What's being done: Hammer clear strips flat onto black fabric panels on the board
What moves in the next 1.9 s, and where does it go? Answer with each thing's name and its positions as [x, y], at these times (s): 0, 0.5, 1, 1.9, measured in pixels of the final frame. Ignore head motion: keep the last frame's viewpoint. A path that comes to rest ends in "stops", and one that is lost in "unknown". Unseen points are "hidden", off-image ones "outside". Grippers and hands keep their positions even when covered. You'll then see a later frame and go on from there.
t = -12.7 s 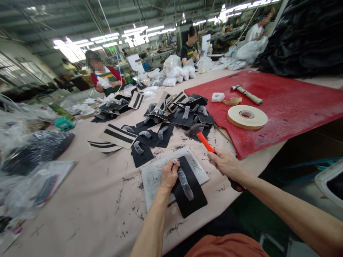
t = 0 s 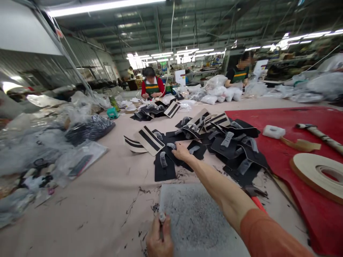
black fabric panel with clear strip: [176, 152] [181, 180] [195, 248] [223, 233]
small white tool: [162, 218] hidden hidden [190, 188]

